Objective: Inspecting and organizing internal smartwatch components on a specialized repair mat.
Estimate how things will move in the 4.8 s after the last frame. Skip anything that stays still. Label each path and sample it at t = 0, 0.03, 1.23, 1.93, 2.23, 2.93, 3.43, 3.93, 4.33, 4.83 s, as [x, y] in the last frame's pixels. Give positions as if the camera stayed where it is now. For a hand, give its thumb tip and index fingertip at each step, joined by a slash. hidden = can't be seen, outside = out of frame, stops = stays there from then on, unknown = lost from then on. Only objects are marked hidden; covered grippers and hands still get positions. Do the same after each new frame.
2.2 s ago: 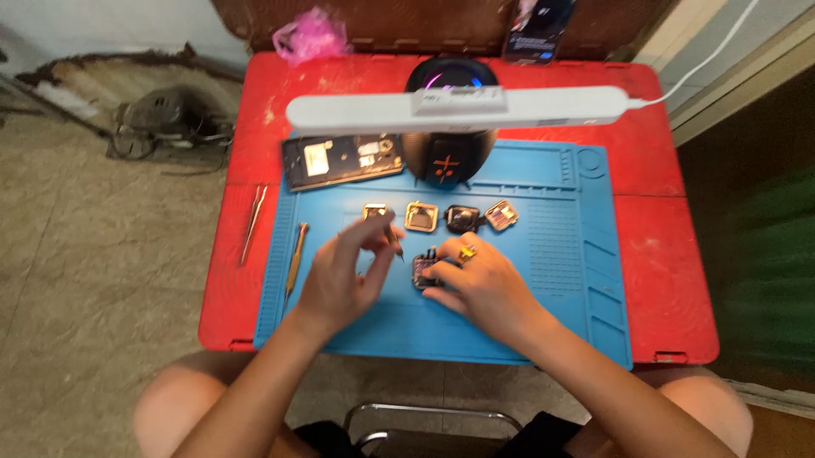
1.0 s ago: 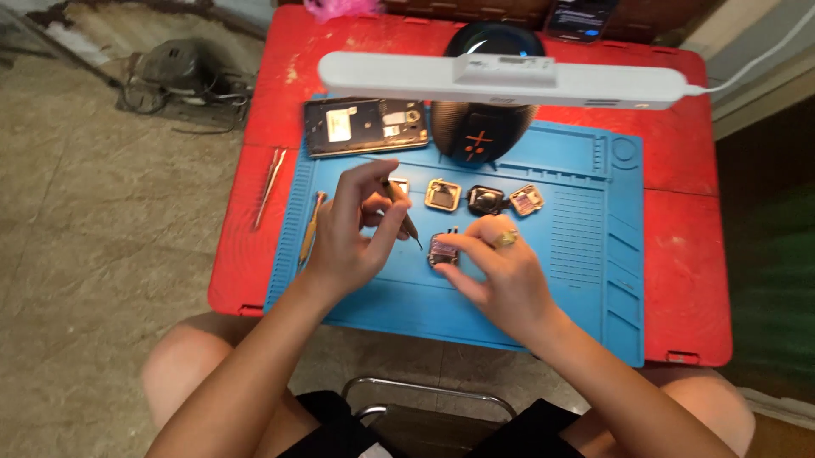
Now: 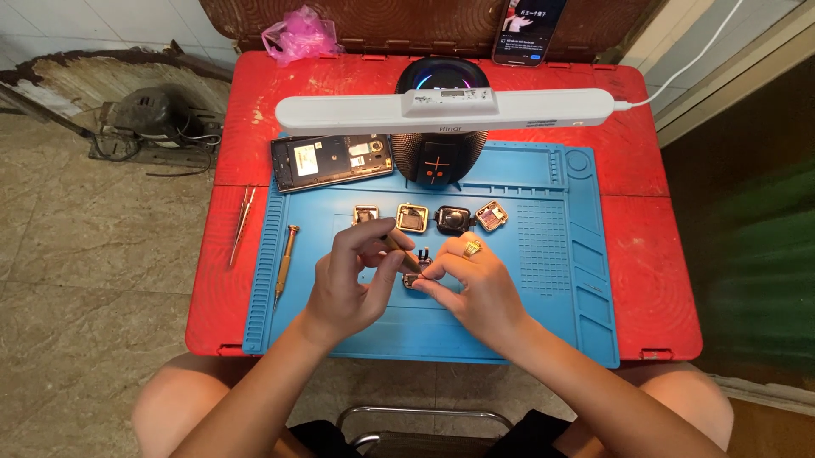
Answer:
left hand: [397, 252]/[393, 220] [397, 252]/[394, 221] [404, 261]/[396, 234] [405, 260]/[409, 239] [406, 252]/[412, 235] [413, 256]/[417, 238] [412, 257]/[416, 242] [413, 259]/[418, 246] [420, 255]/[439, 247] [425, 260]/[439, 240]

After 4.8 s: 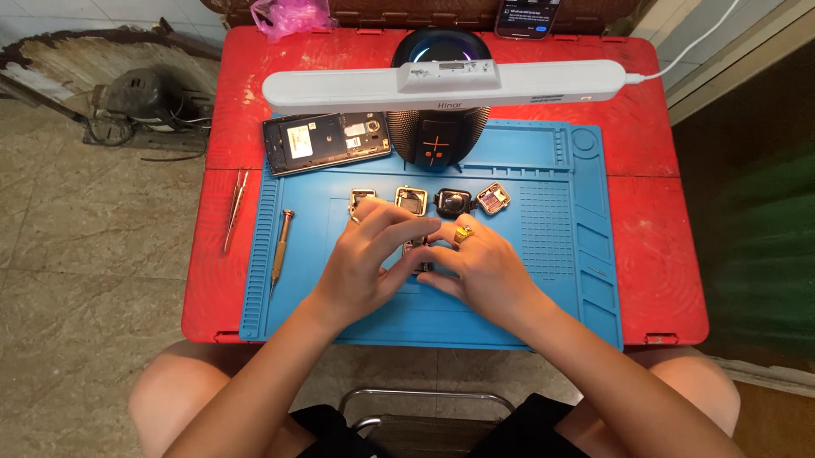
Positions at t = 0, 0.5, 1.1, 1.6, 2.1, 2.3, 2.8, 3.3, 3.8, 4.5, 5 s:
gold precision screwdriver: hidden hidden hidden hidden hidden hidden hidden hidden hidden [406, 234] [326, 189]
left hand: [423, 244]/[438, 223] [416, 236]/[440, 224] [418, 238]/[443, 226] [427, 247]/[439, 224] [420, 242]/[438, 225] [425, 245]/[442, 226] [421, 241]/[434, 219] [418, 240]/[435, 218] [419, 240]/[437, 214] [415, 241]/[422, 210] [337, 200]/[320, 154]

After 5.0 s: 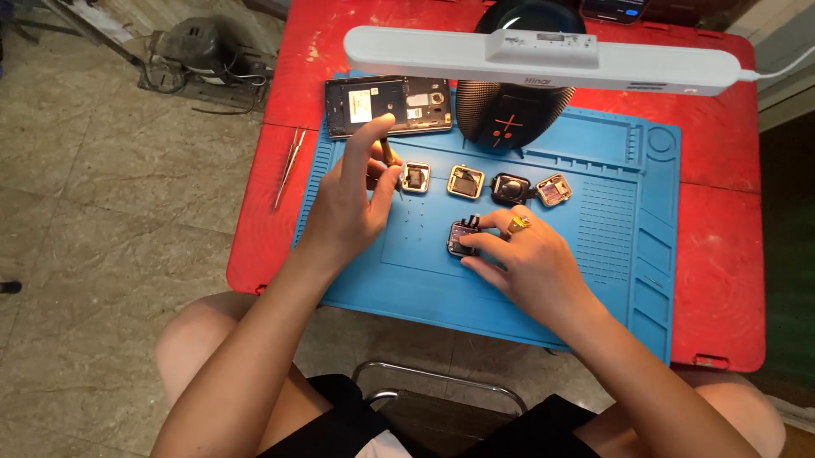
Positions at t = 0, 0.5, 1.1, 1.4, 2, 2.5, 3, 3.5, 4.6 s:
gold precision screwdriver: [388, 158] [400, 166] [464, 201] [465, 202] [469, 214] [464, 215] [468, 215] [471, 217] hidden
left hand: [396, 170]/[390, 120] [398, 170]/[387, 122] [459, 209]/[456, 157] [461, 209]/[458, 160] [465, 220]/[466, 180] [464, 223]/[471, 195] [469, 222]/[476, 197] [470, 226]/[481, 200] [492, 228]/[520, 210]
right hand: [469, 255]/[468, 245] [475, 245]/[486, 229] [482, 234]/[486, 235] [482, 236]/[490, 237] [481, 236]/[491, 241] [477, 260]/[491, 247] [475, 255]/[484, 248] [474, 255]/[482, 248] [466, 255]/[481, 249]

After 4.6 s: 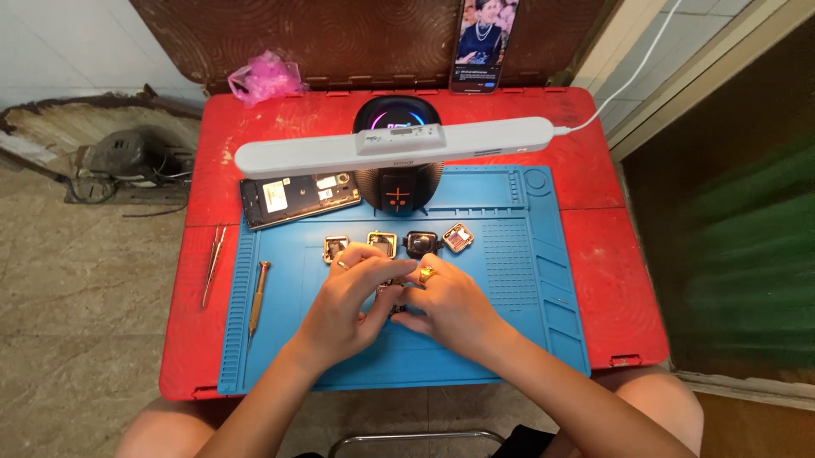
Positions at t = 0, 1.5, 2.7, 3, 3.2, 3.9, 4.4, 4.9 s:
left hand: [400, 286]/[415, 267] [399, 286]/[414, 269] [401, 290]/[418, 271] [394, 287]/[415, 271] [398, 287]/[412, 271] [399, 287]/[409, 266] [320, 246]/[307, 205] [323, 250]/[314, 208]

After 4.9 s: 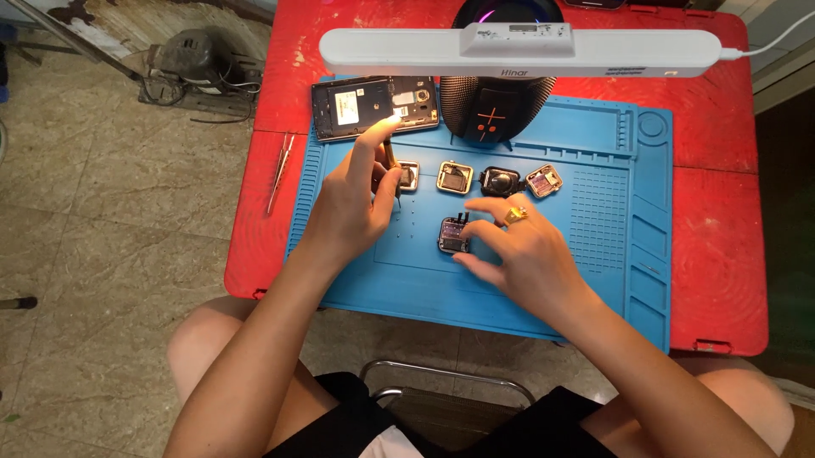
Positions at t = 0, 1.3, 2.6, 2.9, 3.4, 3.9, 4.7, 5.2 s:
gold precision screwdriver: [391, 162] [445, 194] [467, 207] [466, 208] hidden hidden hidden hidden
left hand: [397, 171]/[396, 120] [441, 198]/[435, 144] [466, 214]/[483, 181] [468, 213]/[485, 183] [483, 217]/[510, 205] [484, 219]/[503, 213] [489, 217]/[508, 215] [489, 222]/[504, 209]
right hand: [466, 250]/[469, 239] [474, 226]/[479, 231] [467, 257]/[478, 209] [467, 256]/[479, 211] [466, 255]/[486, 221] stops

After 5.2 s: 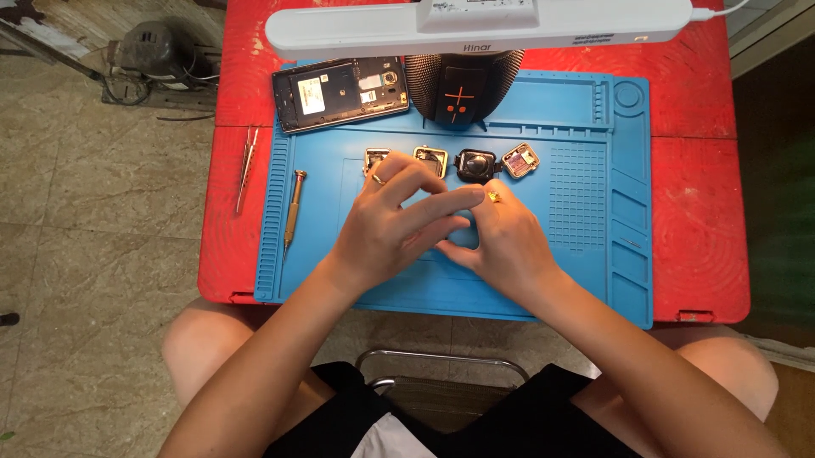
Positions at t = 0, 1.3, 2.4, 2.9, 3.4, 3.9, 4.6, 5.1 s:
left hand: [462, 208]/[475, 194] [456, 215]/[479, 190] [453, 211]/[479, 194] [448, 210]/[484, 196] [461, 218]/[480, 195] [449, 208]/[478, 190] [448, 209]/[476, 190] [398, 173]/[381, 123]
right hand: [443, 237]/[464, 212] [446, 241]/[465, 209] [445, 239]/[467, 213] [446, 241]/[466, 212] [444, 239]/[467, 214] [444, 242]/[465, 210] [445, 242]/[464, 207] [440, 243]/[450, 199]

